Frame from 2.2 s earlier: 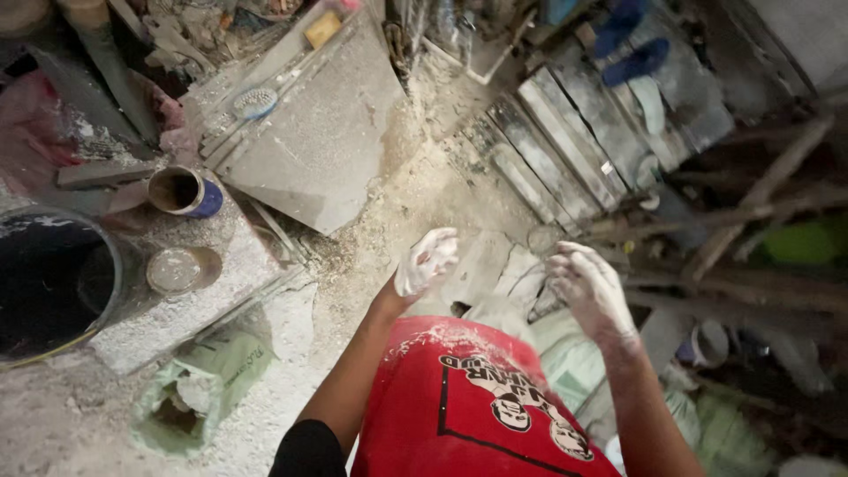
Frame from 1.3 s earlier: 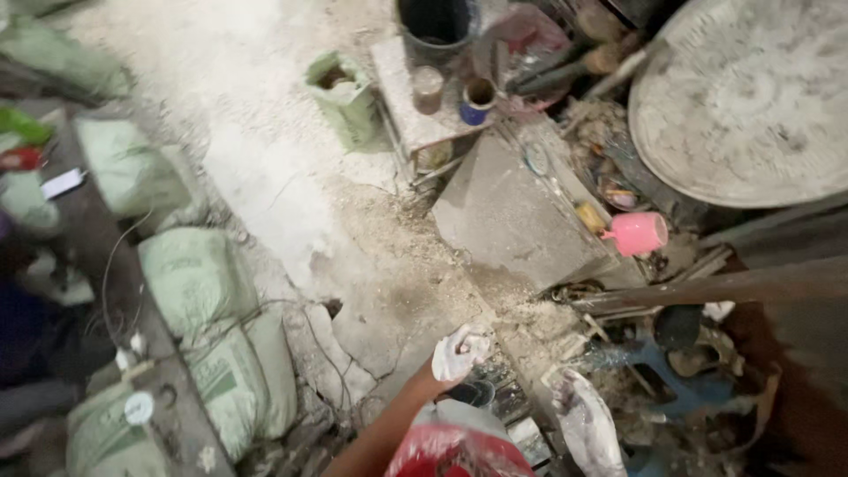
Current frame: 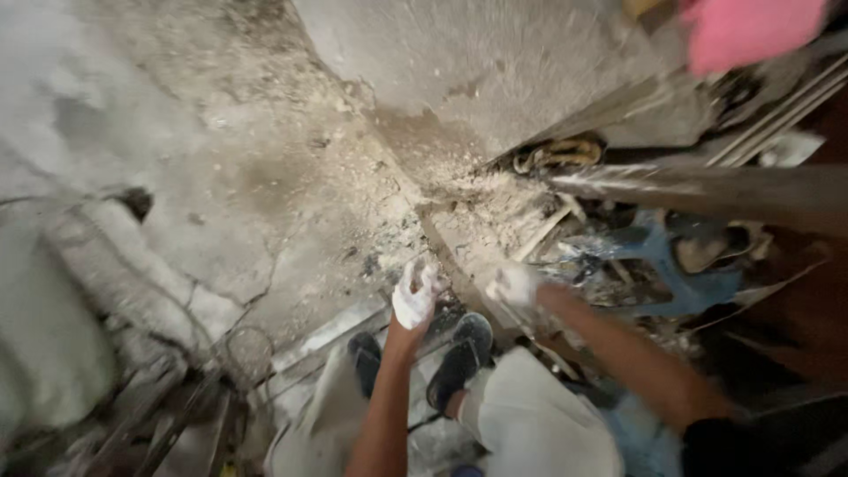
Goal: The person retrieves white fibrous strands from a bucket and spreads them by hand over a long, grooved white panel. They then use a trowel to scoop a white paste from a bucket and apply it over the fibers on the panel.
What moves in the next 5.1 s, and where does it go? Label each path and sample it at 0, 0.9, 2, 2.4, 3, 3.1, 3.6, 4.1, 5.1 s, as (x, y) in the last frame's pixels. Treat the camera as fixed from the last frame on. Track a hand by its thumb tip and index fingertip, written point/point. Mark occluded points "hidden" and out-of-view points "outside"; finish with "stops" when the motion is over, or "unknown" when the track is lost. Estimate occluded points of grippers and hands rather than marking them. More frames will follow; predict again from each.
left hand: (432, 270)/(427, 251) (540, 204)/(531, 176) (536, 196)/(530, 188) (533, 173)/(523, 166) (521, 256)/(520, 229) (539, 262)/(535, 232) (543, 182)/(532, 193) (544, 189)/(538, 181) (544, 182)/(539, 186)
right hand: (485, 278)/(493, 277) (549, 189)/(535, 172) (521, 167)/(522, 162) (513, 202)/(504, 195) (497, 155)/(488, 174) (474, 175)/(480, 183) (514, 178)/(500, 187) (506, 193)/(512, 188) (525, 201)/(525, 194)

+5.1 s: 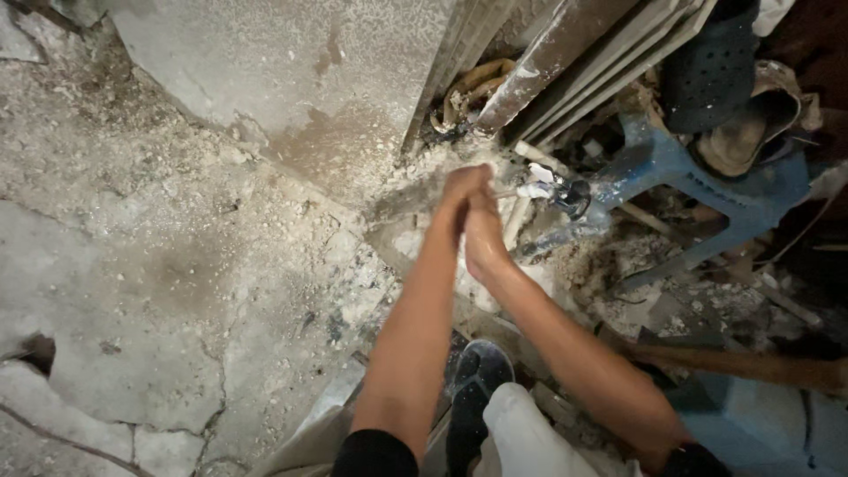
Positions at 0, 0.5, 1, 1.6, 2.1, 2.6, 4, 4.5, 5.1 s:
left hand: (482, 152)/(482, 161) (484, 195)/(478, 166) (568, 195)/(553, 181) (375, 189)/(413, 163) outside unknown
right hand: (462, 179)/(466, 174) (450, 158)/(450, 171) (507, 190)/(483, 182) (438, 154)/(386, 171) unknown

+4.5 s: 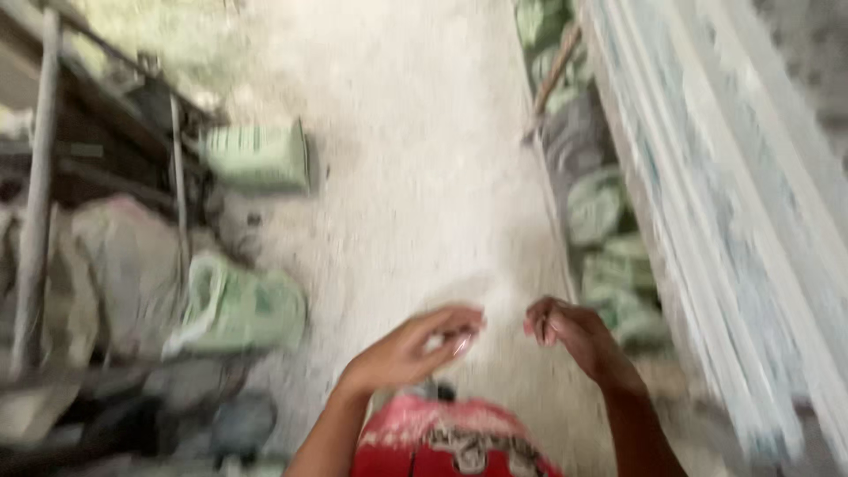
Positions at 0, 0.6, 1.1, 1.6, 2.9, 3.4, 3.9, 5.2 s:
left hand: (460, 343)/(474, 316) (394, 158)/(393, 159) (393, 26)/(388, 35) outside outside outside outside outside
right hand: (558, 322)/(553, 343) (491, 197)/(492, 206) (493, 36)/(499, 48) outside outside outside outside outside

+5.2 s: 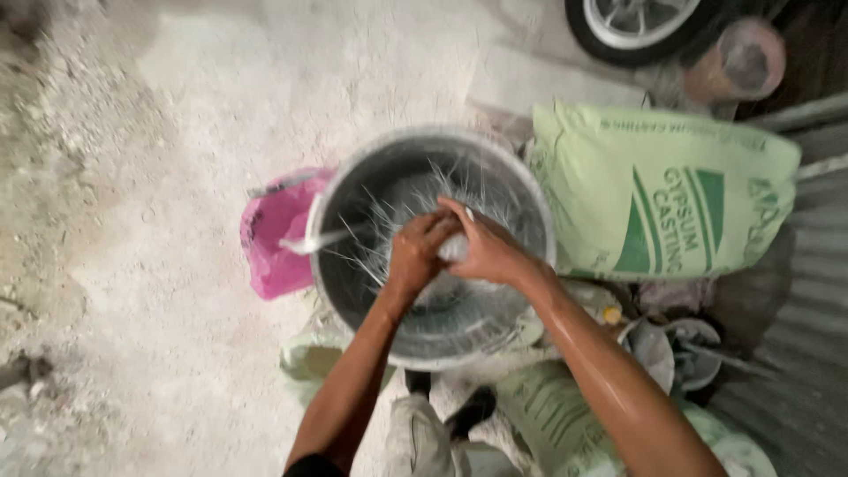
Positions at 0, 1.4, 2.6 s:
bundle of white fiber strands: (448, 246) outside outside
left hand: (452, 251)/(458, 224) (469, 223)/(450, 191) outside
right hand: (451, 274)/(442, 203) (750, 237)/(794, 204) outside

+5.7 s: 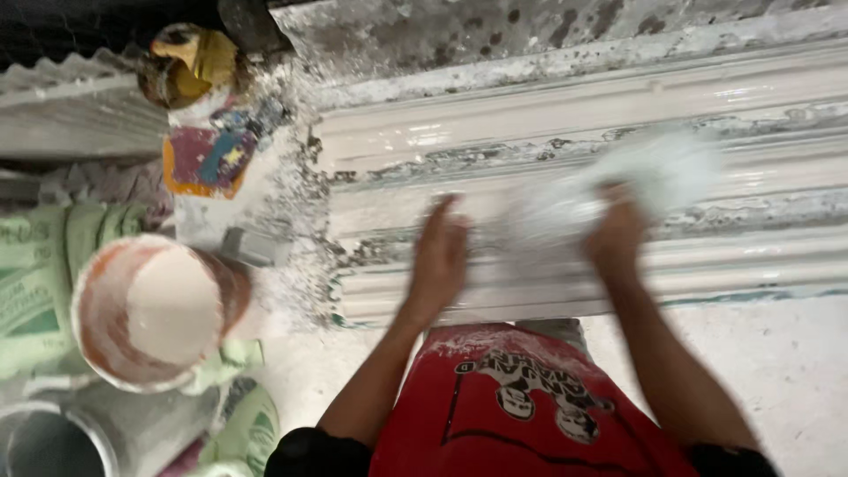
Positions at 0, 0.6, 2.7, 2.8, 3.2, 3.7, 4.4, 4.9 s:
bundle of white fiber strands: (612, 189) (669, 157) outside outside outside outside outside outside
left hand: (454, 225)/(451, 208) (508, 212)/(488, 191) (634, 191)/(615, 192) (693, 194)/(665, 182) (678, 193)/(675, 178) (760, 180)/(748, 176) (759, 180)/(733, 173) (844, 175)/(819, 174)
right hand: (618, 199)/(616, 180) (659, 183)/(647, 159) outside outside outside outside outside outside

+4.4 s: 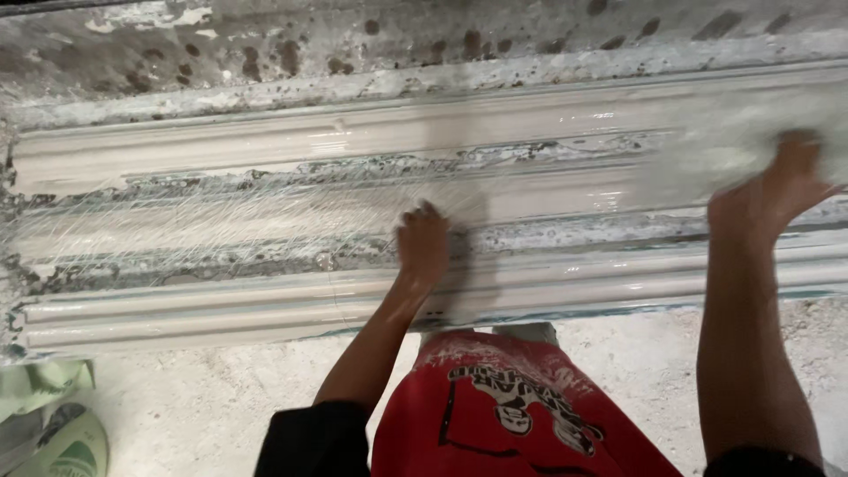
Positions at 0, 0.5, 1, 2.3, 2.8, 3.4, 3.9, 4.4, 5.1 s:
bundle of white fiber strands: (762, 143) (785, 128) (818, 125) outside outside outside outside outside outside
left hand: (450, 213)/(436, 204) (511, 210)/(503, 208) (603, 209)/(597, 208) (697, 191)/(671, 176) (720, 193)/(699, 180) (823, 179)/(788, 163) (831, 181)/(814, 177) outside outside
right hand: (781, 159)/(765, 142) (825, 148)/(788, 130) (823, 134)/(829, 117) outside outside outside outside outside outside

